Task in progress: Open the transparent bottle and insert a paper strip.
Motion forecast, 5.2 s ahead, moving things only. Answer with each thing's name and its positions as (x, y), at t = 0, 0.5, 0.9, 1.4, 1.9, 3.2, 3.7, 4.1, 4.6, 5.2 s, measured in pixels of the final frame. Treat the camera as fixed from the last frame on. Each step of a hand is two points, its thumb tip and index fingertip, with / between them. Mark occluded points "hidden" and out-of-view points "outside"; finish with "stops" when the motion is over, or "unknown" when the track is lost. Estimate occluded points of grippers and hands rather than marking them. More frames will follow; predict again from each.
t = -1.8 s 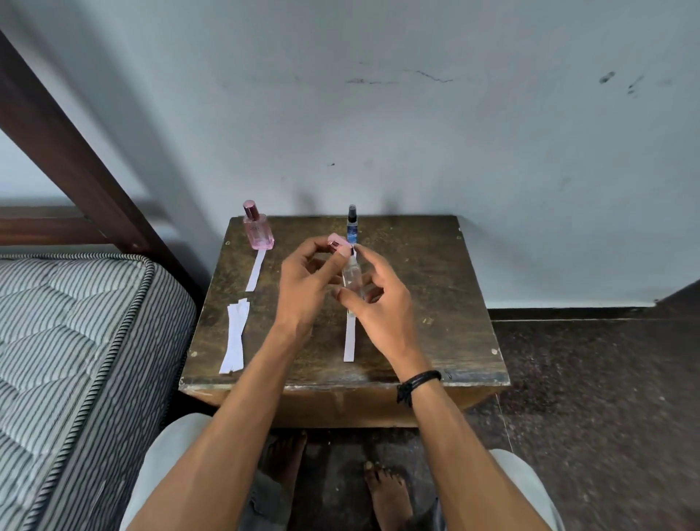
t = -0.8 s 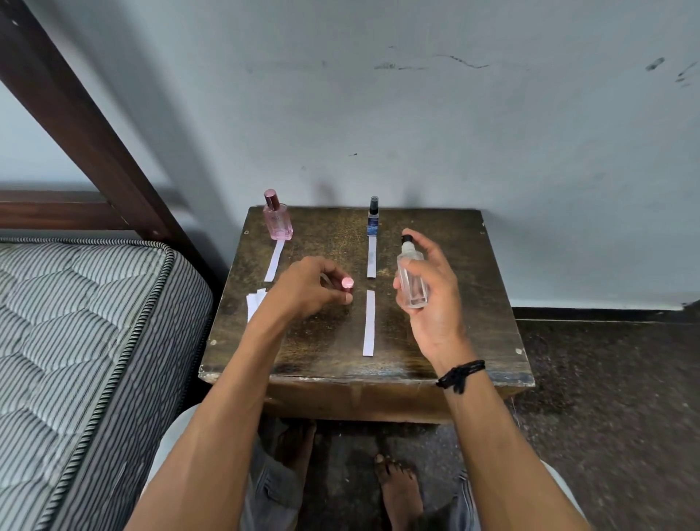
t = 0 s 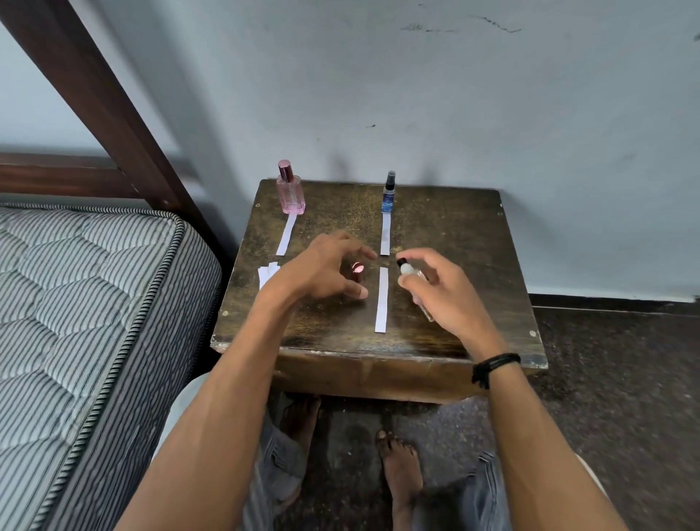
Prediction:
clear glass spray bottle: (417, 285) (405, 303) (401, 301) (399, 302) (399, 300) (401, 310) (399, 309) (414, 300) (412, 286) (411, 284)
metallic pink bottle cap: (358, 270) hidden hidden hidden hidden hidden hidden hidden (357, 267) (390, 240)
left hand: (367, 294)/(375, 256) (380, 319)/(389, 271) (382, 321)/(386, 273) (381, 322)/(385, 273) (382, 321)/(384, 273) (381, 321)/(384, 272) (381, 321)/(384, 274) (379, 311)/(385, 267) (363, 277)/(369, 262) (392, 246)/(383, 231)
right hand: (403, 274)/(397, 255) (388, 305)/(383, 283) (384, 304)/(381, 282) (380, 306)/(379, 283) (383, 304)/(382, 283) (380, 316)/(378, 293) (377, 315)/(379, 297) (393, 291)/(388, 276) (398, 270)/(406, 256) (395, 276)/(406, 256)

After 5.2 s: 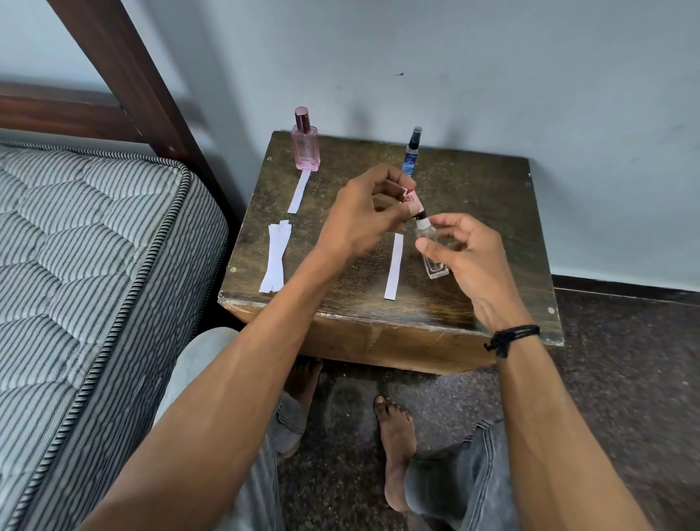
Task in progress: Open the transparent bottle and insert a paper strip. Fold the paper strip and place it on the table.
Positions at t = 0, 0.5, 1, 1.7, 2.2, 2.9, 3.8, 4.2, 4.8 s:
metallic pink bottle cap: (412, 201) (417, 213) (419, 214) (429, 217) (447, 229) stops
left hand: (415, 208)/(406, 192) (421, 219)/(414, 201) (424, 221)/(418, 204) (431, 227)/(424, 214) (444, 239)/(436, 224) (441, 243)/(443, 206) (402, 245)/(400, 230) (398, 235)/(395, 233) (379, 224)/(379, 221)
right hand: (414, 241)/(427, 221) (413, 246)/(425, 222) (414, 247)/(428, 223) (416, 252)/(434, 226) (423, 265)/(444, 234) (426, 266)/(441, 232) (423, 283)/(429, 232) (426, 286)/(432, 237) (402, 295)/(415, 300)

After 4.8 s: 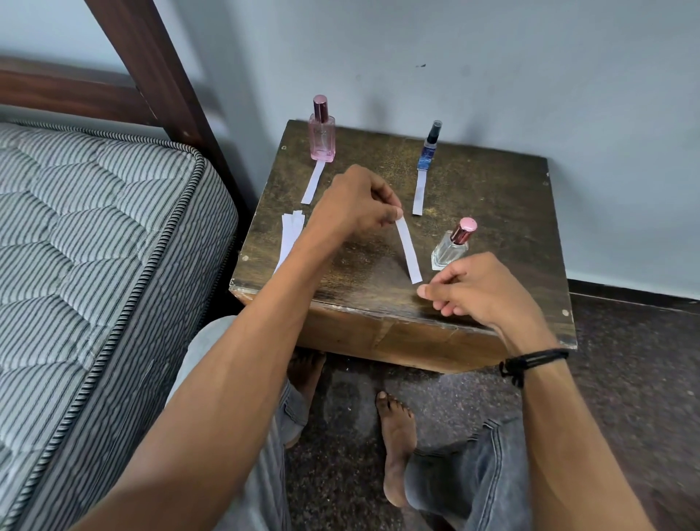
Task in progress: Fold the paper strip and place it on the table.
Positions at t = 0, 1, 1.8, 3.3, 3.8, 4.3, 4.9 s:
white paper strip: (408, 249) (392, 234) (396, 221) (393, 216) (392, 214) (392, 207) (396, 206)
left hand: (395, 218)/(395, 215) (383, 204)/(381, 198) (395, 189)/(390, 183) (391, 188)/(387, 181) (392, 180)/(388, 171) (388, 173)/(390, 164) (391, 181)/(394, 164)
right hand: (415, 291)/(428, 296) (398, 269)/(388, 277) (398, 257)/(390, 271) (397, 249)/(389, 261) (394, 248)/(388, 258) (390, 244)/(387, 257) (390, 243)/(394, 257)

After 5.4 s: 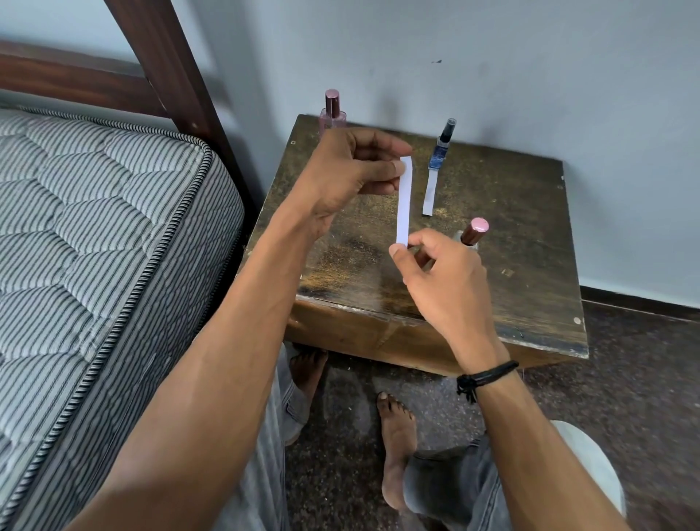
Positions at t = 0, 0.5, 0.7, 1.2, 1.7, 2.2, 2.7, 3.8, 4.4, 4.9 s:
clear glass spray bottle: (462, 240) (462, 240) (462, 240) (462, 240) (462, 240) (462, 240) (462, 240) (462, 240) (462, 240) (480, 240)
white paper strip: (404, 201) (404, 219) (426, 244) (449, 259) (538, 236) (520, 219) (523, 215) (526, 208) stops
left hand: (400, 173)/(402, 157) (409, 186)/(411, 162) (437, 209)/(442, 174) (462, 219)/(470, 182) (433, 179)/(436, 174) (418, 173)/(422, 171) (414, 173)/(416, 170) (417, 177)/(420, 174) (424, 219)/(431, 210) (440, 248)/(447, 238)
right hand: (396, 240)/(400, 249) (453, 206)/(453, 206) (477, 195)/(481, 189) (475, 215)/(477, 215) (552, 192)/(554, 199) (529, 193)/(530, 194) (519, 187)/(521, 189) (530, 183)/(529, 180) (489, 260)/(491, 217) (453, 270)/(458, 245)

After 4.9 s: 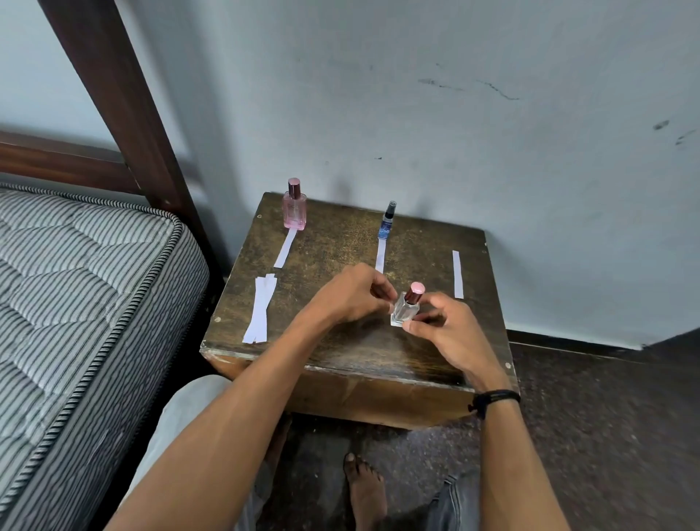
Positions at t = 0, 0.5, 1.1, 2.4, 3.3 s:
clear glass spray bottle: (405, 311) (417, 300) (439, 283) (467, 242) (468, 244)
metallic pink bottle cap: (415, 292) (423, 278) (445, 258) (474, 221) (477, 223)
left hand: (390, 308)/(395, 299) (410, 312)/(414, 291) (437, 284)/(438, 267) (462, 242)/(456, 229) (462, 245)/(456, 231)
right hand: (402, 327)/(405, 304) (416, 310)/(414, 288) (441, 291)/(442, 275) (464, 286)/(468, 276) (462, 285)/(469, 276)

